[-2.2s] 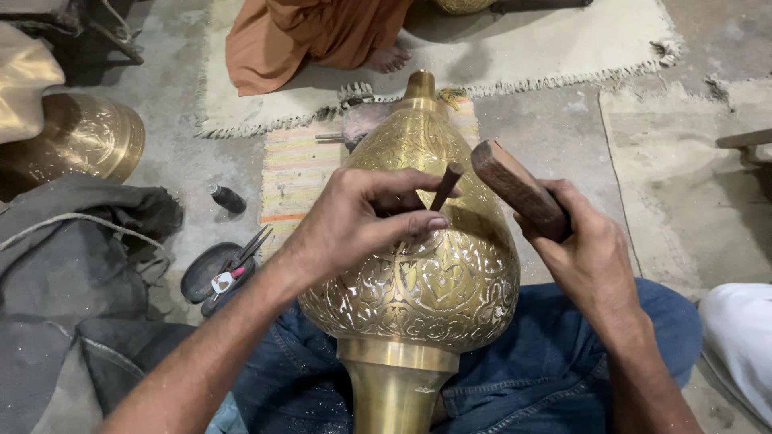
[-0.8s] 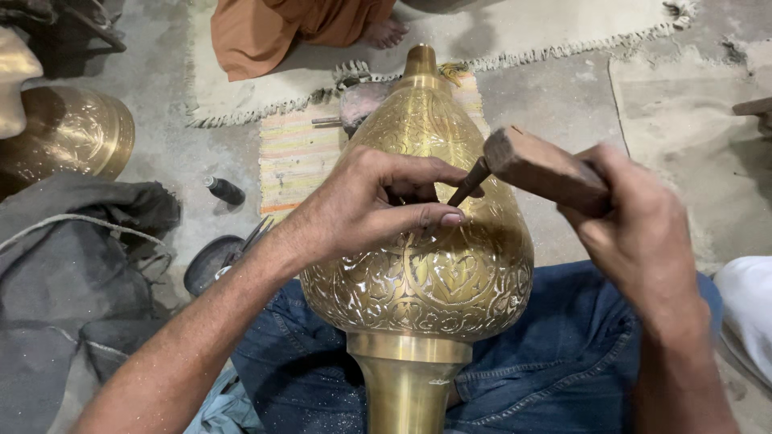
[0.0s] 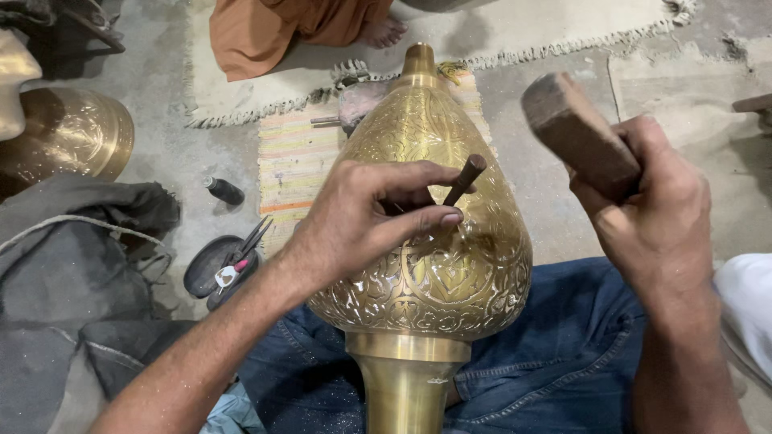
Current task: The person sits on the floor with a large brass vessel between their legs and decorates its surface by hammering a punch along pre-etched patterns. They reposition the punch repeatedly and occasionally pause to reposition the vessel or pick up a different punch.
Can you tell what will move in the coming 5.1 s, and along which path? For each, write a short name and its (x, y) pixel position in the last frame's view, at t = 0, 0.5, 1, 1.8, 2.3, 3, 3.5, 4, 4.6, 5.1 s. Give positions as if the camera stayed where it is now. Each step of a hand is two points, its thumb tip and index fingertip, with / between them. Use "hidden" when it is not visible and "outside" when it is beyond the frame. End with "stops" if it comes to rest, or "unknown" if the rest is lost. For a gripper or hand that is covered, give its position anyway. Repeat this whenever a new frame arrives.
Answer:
wooden mallet stick: (581, 139) (642, 106) (618, 107) (553, 133) (635, 105) (604, 125) (595, 123) (496, 176) (627, 107) (608, 115)
right hand: (585, 165)/(607, 159) (565, 164)/(581, 163) (558, 176)/(577, 172) (563, 174)/(575, 138) (562, 161)/(578, 153) (554, 169)/(578, 165) (546, 189)/(561, 171) (528, 203)/(539, 183) (561, 166)/(574, 161) (552, 175)/(570, 163)

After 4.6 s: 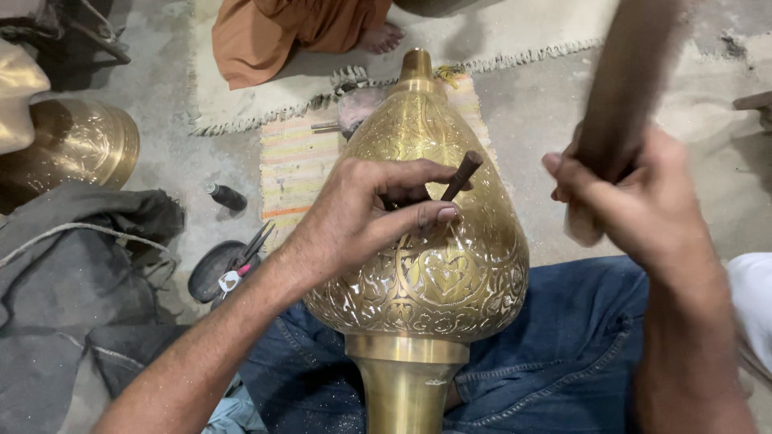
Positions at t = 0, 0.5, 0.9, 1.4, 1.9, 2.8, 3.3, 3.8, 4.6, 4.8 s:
wooden mallet stick: (621, 108) (603, 116) (567, 144) (584, 140) (557, 141) (622, 113) (609, 119) (543, 148) (584, 140) (532, 153)
left hand: (440, 216)/(447, 181) (446, 214)/(454, 181) (445, 215)/(456, 180) (445, 218)/(461, 184) (445, 215)/(450, 183) (446, 217)/(455, 181) (447, 215)/(457, 183) (449, 217)/(464, 181) (446, 213)/(453, 176) (438, 214)/(447, 181)
right hand: (557, 168)/(570, 162) (549, 177)/(567, 164) (550, 181)/(571, 163) (553, 182)/(580, 141) (556, 190)/(580, 179) (562, 181)/(573, 182) (556, 181)/(572, 174) (557, 208)/(569, 179) (551, 176)/(578, 142) (560, 190)/(567, 167)

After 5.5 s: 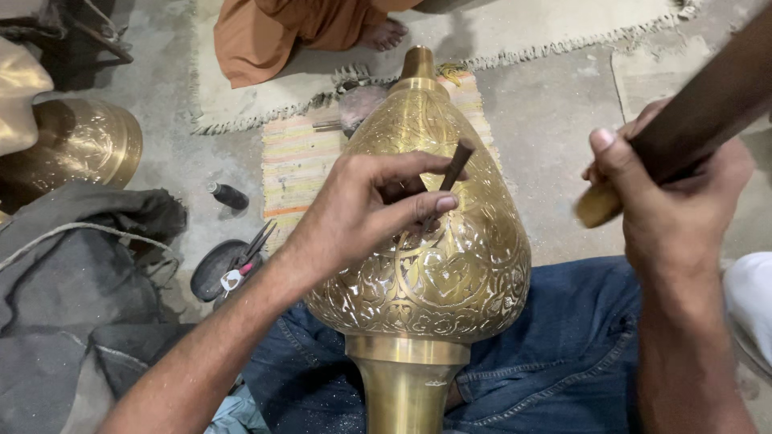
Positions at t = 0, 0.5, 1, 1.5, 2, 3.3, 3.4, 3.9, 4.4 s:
metal punch: (451, 176) (456, 181) (241, 195) (249, 228) (242, 227) (409, 196) (410, 196) (412, 195) (400, 192)
wooden mallet stick: (688, 121) (535, 148) (555, 175) (528, 168) (535, 151) (463, 108) (494, 35) (490, 69) (459, 79)
left hand: (437, 207)/(443, 177) (445, 213)/(454, 180) (263, 197)/(254, 170) (246, 231)/(247, 216) (254, 223)/(248, 211) (421, 216)/(401, 189) (423, 218)/(402, 189) (424, 216)/(405, 189) (416, 210)/(402, 188)
right hand: (587, 143)/(601, 145) (557, 187)/(565, 170) (520, 182)/(527, 181) (504, 180)/(511, 184) (526, 193)/(543, 174) (522, 110)/(522, 84) (499, 96)/(519, 67) (499, 119)/(490, 76) (510, 112)/(510, 73)

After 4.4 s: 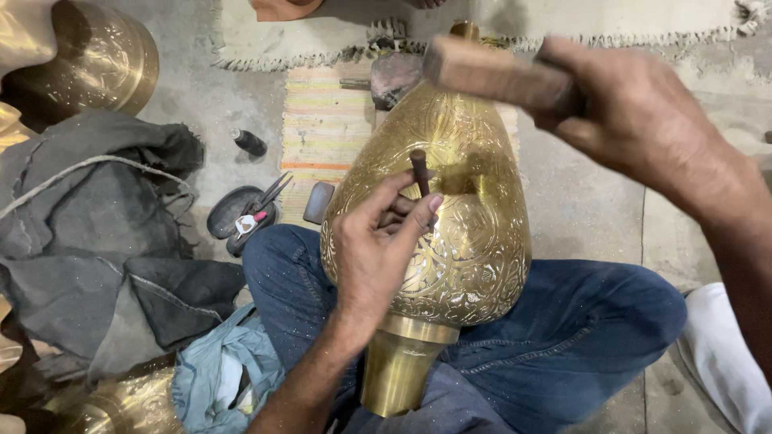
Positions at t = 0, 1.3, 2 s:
wooden mallet stick: (501, 77) (501, 96) (501, 101)
right hand: (541, 121)/(551, 82) (536, 127)/(530, 90) (527, 131)/(531, 98)

